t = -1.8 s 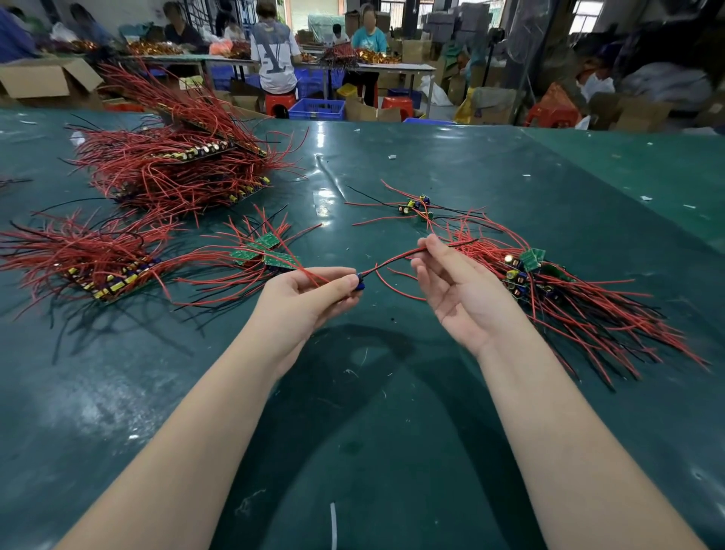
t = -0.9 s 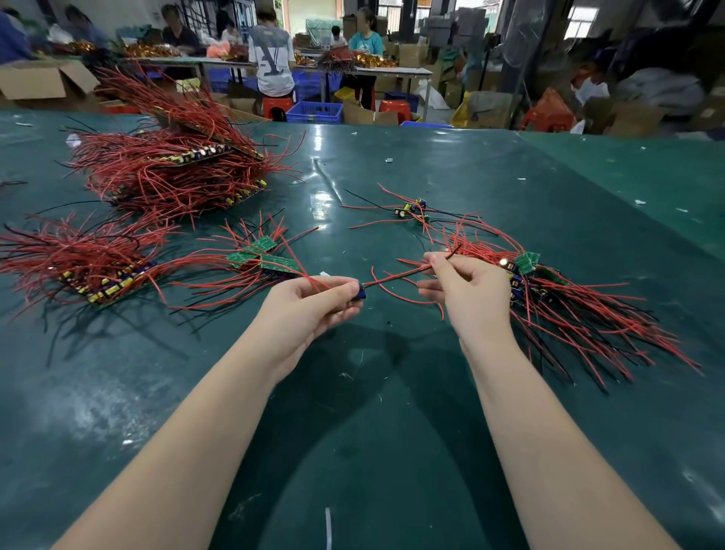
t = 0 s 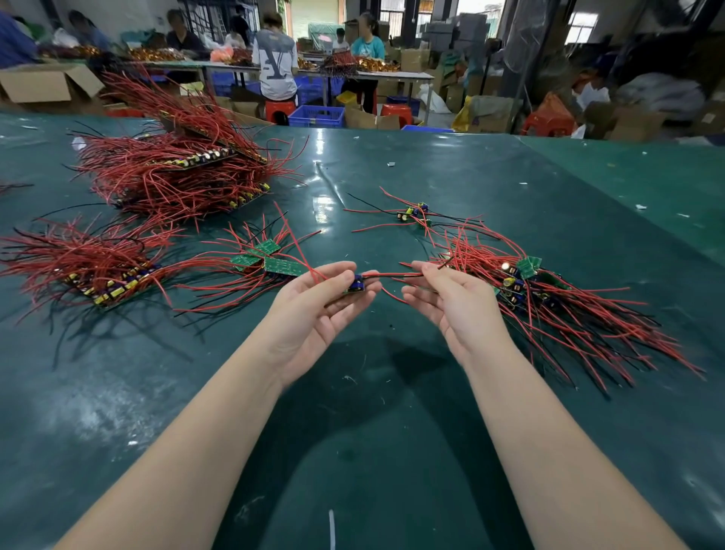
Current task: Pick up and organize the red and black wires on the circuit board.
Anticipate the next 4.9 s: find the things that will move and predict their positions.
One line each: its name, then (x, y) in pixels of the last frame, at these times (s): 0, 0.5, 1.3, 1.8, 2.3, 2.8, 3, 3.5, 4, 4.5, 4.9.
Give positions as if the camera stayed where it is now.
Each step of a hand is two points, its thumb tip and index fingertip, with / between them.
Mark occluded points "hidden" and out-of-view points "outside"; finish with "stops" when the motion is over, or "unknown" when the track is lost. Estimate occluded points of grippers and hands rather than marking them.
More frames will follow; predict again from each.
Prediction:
small circuit board with red and black wires: (355, 284) (342, 279) (336, 273) (359, 288) (357, 286) (361, 288) (357, 287) (358, 294) (351, 309) (348, 299) (355, 294)
left hand: (350, 275)/(354, 268) (336, 271)/(343, 264) (331, 265)/(339, 256) (355, 280)/(367, 273) (353, 279)/(361, 275) (356, 283)/(365, 276) (354, 281)/(360, 273) (361, 291)/(368, 283) (364, 314)/(377, 304) (360, 300)/(370, 288) (364, 294)/(369, 282)
right hand: (423, 266)/(409, 267) (433, 257)/(421, 259) (435, 241)/(410, 250) (366, 291)/(363, 279) (381, 278)/(377, 272) (377, 283)/(384, 274) (374, 287)/(379, 270) (379, 284)/(382, 274) (382, 300)/(380, 294) (383, 279)/(387, 275) (388, 274)/(394, 268)

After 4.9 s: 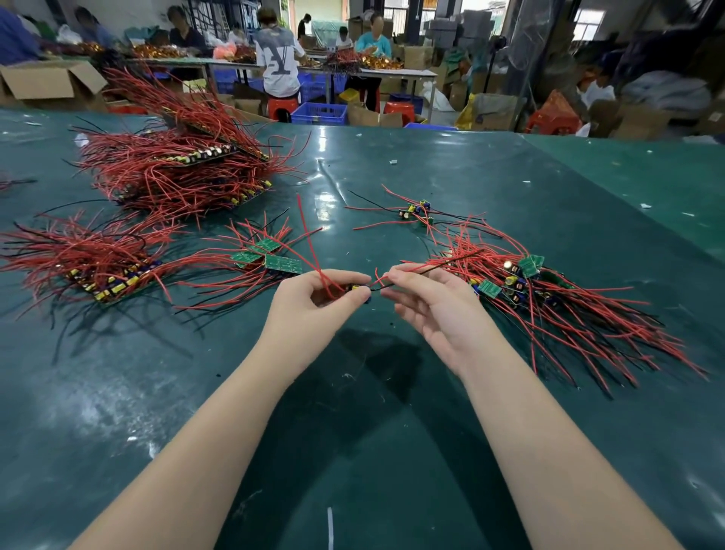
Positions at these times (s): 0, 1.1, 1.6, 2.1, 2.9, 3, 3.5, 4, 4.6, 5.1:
small circuit board with red and black wires: (356, 293) (361, 297) (364, 282) (368, 283) (366, 284) (367, 286) (365, 285) (363, 276) (362, 280) (374, 279)
left hand: (365, 292)/(370, 281) (363, 293)/(370, 285) (342, 268)/(368, 273) (338, 272)/(346, 268) (350, 275)/(349, 264) (348, 277)/(347, 264) (350, 278)/(346, 268) (343, 268)/(344, 260) (332, 259)/(343, 255) (334, 265)/(333, 262)
right hand: (388, 272)/(395, 266) (396, 277)/(390, 276) (380, 274)/(369, 279) (362, 290)/(364, 288) (365, 284)/(365, 286) (364, 286)/(363, 287) (360, 290)/(360, 285) (361, 278)/(356, 275) (360, 280)/(357, 277) (371, 277)/(371, 277)

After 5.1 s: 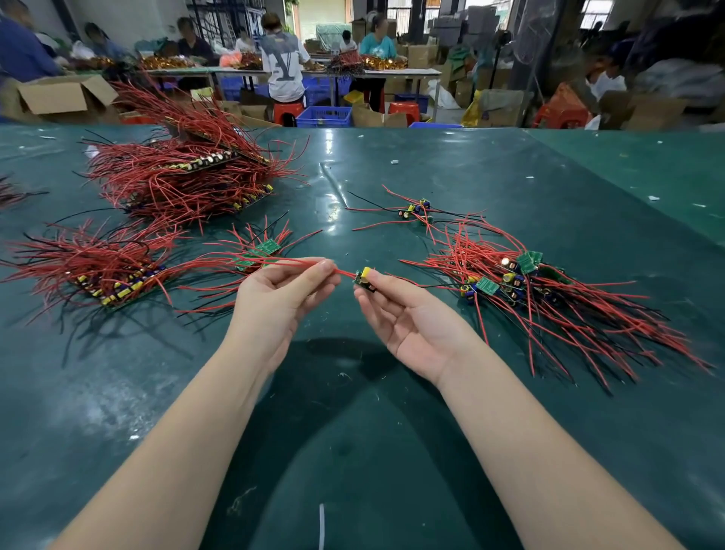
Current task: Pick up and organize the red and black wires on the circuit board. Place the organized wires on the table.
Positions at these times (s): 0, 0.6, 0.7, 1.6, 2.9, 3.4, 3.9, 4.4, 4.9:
small circuit board with red and black wires: (366, 278) (357, 293) (360, 291) (358, 288) (353, 280) (371, 271) (430, 253) hidden hidden
left hand: (326, 265)/(326, 262) (311, 285)/(326, 281) (313, 286)/(333, 274) (307, 259)/(315, 252) (272, 259)/(284, 257) (264, 250)/(275, 248) (277, 257)/(297, 253) (274, 260)/(294, 255) (267, 259)/(289, 254)
right hand: (363, 276)/(362, 276) (352, 300)/(352, 292) (354, 299)/(355, 291) (354, 290)/(354, 287) (356, 281)/(349, 282) (369, 275)/(365, 272) (424, 250)/(422, 255) (470, 283)/(466, 272) (475, 271)/(469, 270)

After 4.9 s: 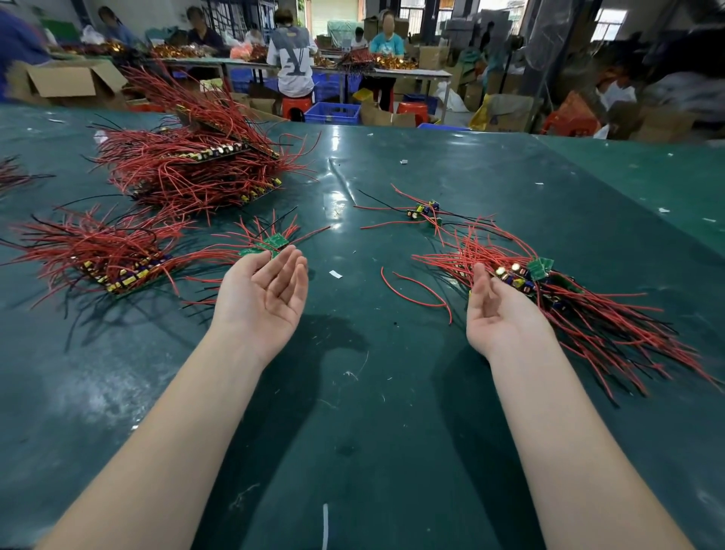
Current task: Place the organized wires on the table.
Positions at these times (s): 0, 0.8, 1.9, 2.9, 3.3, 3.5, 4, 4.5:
small circuit board with red and black wires: (280, 257) (280, 257) (282, 267) (354, 272) (380, 265) (372, 278) (363, 279) (365, 281)
small circuit board with red and black wires: hidden (299, 263) (301, 277) (380, 277) (399, 281) (396, 287) (384, 283) (390, 280)
left hand: (277, 253)/(299, 249) (246, 273)/(253, 255) (246, 265)/(259, 269) (311, 252)/(319, 235) (318, 259)/(332, 246) (352, 283)/(373, 276) (359, 287)/(365, 275) (359, 289)/(366, 287)
right hand: (485, 276)/(479, 273) (492, 272)/(486, 267) (479, 247)/(472, 249) (360, 274)/(364, 269) (403, 248)/(374, 285) (396, 253)/(406, 301) (372, 276)/(356, 283) (373, 291)/(358, 288)

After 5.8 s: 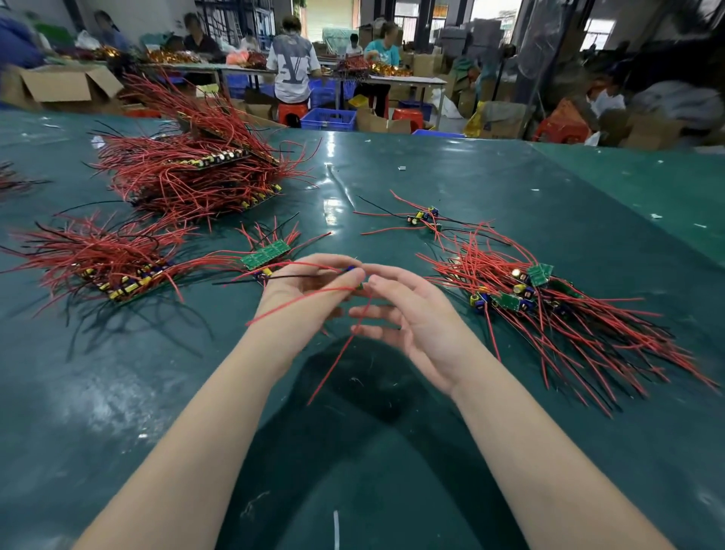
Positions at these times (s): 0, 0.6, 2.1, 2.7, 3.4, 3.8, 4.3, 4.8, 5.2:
small circuit board with red and black wires: (356, 278) (359, 302) (365, 271) (358, 285) (372, 293) (369, 284) (353, 266) (361, 261) (371, 267)
left hand: (360, 275)/(360, 266) (367, 286)/(366, 289) (351, 265)/(361, 271) (352, 277)/(355, 279) (367, 287)/(373, 283) (360, 277)/(366, 273) (343, 262)/(346, 254) (354, 268)/(356, 253) (364, 275)/(365, 256)
right hand: (366, 280)/(355, 271) (355, 312)/(347, 300) (390, 276)/(389, 265) (384, 297)/(375, 289) (390, 292)/(388, 306) (392, 287)/(388, 298) (407, 270)/(412, 256) (405, 254)/(401, 251) (387, 279)/(389, 282)

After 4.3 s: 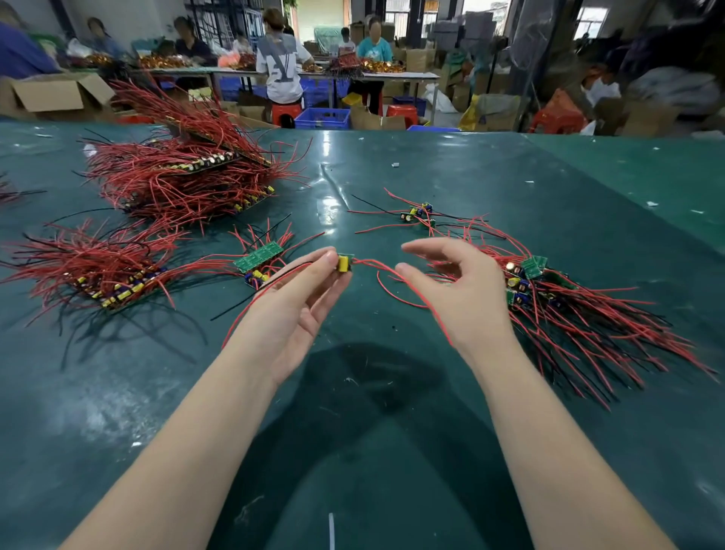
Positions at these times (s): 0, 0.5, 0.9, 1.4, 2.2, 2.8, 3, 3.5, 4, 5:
small circuit board with red and black wires: (342, 263) (350, 258) (360, 264) (349, 258) (352, 262) (352, 268) (345, 265) (355, 269) (362, 276) (366, 275)
left hand: (331, 260)/(335, 252) (342, 266)/(344, 250) (353, 272)/(353, 253) (334, 259)/(339, 245) (336, 261)/(343, 249) (339, 267)/(346, 257) (333, 262)/(339, 255) (344, 267)/(345, 254) (341, 273)/(355, 260) (345, 278)/(356, 261)
right hand: (397, 266)/(401, 252) (394, 250)/(389, 247) (377, 276)/(378, 278) (404, 252)/(381, 264) (406, 241)/(369, 267) (440, 236)/(418, 241) (433, 250)/(412, 258) (369, 276)/(359, 264) (371, 279)/(370, 268) (360, 285)/(360, 271)

